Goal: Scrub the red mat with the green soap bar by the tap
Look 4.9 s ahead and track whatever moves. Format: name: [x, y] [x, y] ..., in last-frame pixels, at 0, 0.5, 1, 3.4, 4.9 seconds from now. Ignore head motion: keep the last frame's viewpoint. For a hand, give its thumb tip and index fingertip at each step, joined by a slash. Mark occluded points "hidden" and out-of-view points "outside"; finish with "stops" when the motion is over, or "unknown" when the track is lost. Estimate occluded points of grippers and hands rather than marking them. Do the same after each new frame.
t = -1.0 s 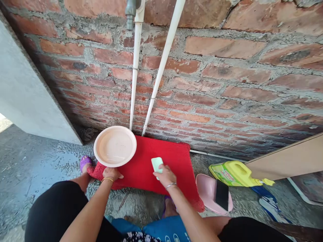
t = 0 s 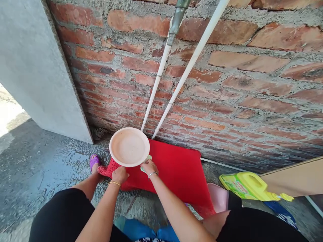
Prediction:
light green soap bar: [146, 162] [171, 168] [172, 176] [182, 167] [179, 155]
left hand: [127, 175]/[124, 171] [130, 178]/[128, 173] [138, 183]/[136, 177] [136, 186]/[136, 178] [135, 185]/[135, 177]
right hand: [144, 164]/[147, 164] [166, 170]/[169, 171] [168, 183]/[172, 182] [182, 171]/[184, 171] [176, 160]/[179, 158]

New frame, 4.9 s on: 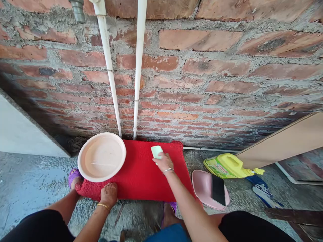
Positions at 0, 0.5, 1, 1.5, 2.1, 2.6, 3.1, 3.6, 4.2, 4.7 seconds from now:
light green soap bar: [157, 153] [147, 148] [162, 148] [144, 143] [175, 154] [129, 152] [192, 162] [133, 160] [189, 168] [136, 167]
right hand: [154, 159]/[158, 156] [146, 156]/[148, 151] [159, 153]/[163, 150] [143, 150]/[145, 145] [169, 157]/[173, 157] [127, 159]/[130, 155] [185, 164]/[189, 163] [130, 167]/[134, 162] [183, 173]/[186, 171] [134, 177]/[137, 171]

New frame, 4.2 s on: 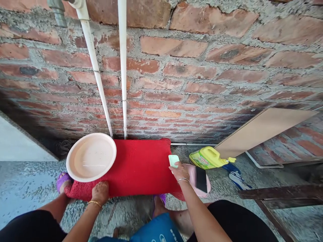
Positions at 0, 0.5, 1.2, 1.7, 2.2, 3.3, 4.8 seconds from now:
light green soap bar: [174, 161] [126, 165] [183, 170] [136, 176] [176, 176] [134, 184] [135, 168]
right hand: [169, 166]/[172, 164] [125, 174]/[127, 168] [176, 173]/[180, 172] [137, 187]/[139, 180] [170, 182]/[174, 182] [132, 195]/[136, 191] [133, 178]/[137, 173]

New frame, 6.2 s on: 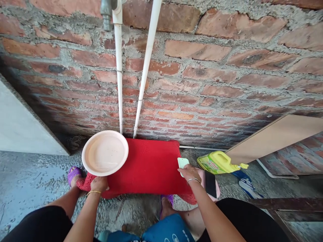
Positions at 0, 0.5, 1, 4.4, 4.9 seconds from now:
light green soap bar: [183, 164] [131, 151] [182, 156] hidden [142, 164]
right hand: [179, 168]/[182, 168] [130, 160]/[131, 156] [178, 160]/[181, 160] unknown

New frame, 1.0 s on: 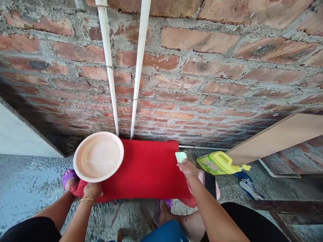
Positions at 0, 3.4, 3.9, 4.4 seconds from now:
light green soap bar: [181, 159] hidden [139, 167] [179, 172]
left hand: [98, 194]/[100, 183] [99, 188]/[100, 181] [104, 198]/[106, 183] [122, 195]/[123, 180]

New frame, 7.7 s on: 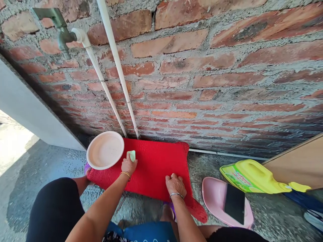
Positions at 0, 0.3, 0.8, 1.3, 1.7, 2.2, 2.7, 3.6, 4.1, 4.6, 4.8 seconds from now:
light green soap bar: [131, 157] [154, 168] [136, 156] [132, 149] [158, 161] [149, 155] [133, 147] [158, 159] [133, 183] [130, 205] [133, 189]
left hand: [136, 160]/[129, 154] [158, 175]/[151, 164] [141, 160]/[134, 154] [136, 153]/[129, 147] [161, 168]/[155, 158] [153, 161]/[147, 153] [138, 149]/[131, 146] [161, 167]/[157, 157] [128, 192]/[132, 181] [124, 214]/[135, 199] [122, 194]/[127, 180]
right hand: [170, 175]/[170, 178] [170, 175]/[170, 178] [170, 175]/[170, 178] [170, 175]/[170, 178] [170, 175]/[170, 178] [169, 175]/[170, 178] [170, 175]/[170, 178] [169, 175]/[170, 178] [151, 183]/[148, 171] [126, 215]/[130, 193] [132, 200]/[137, 189]

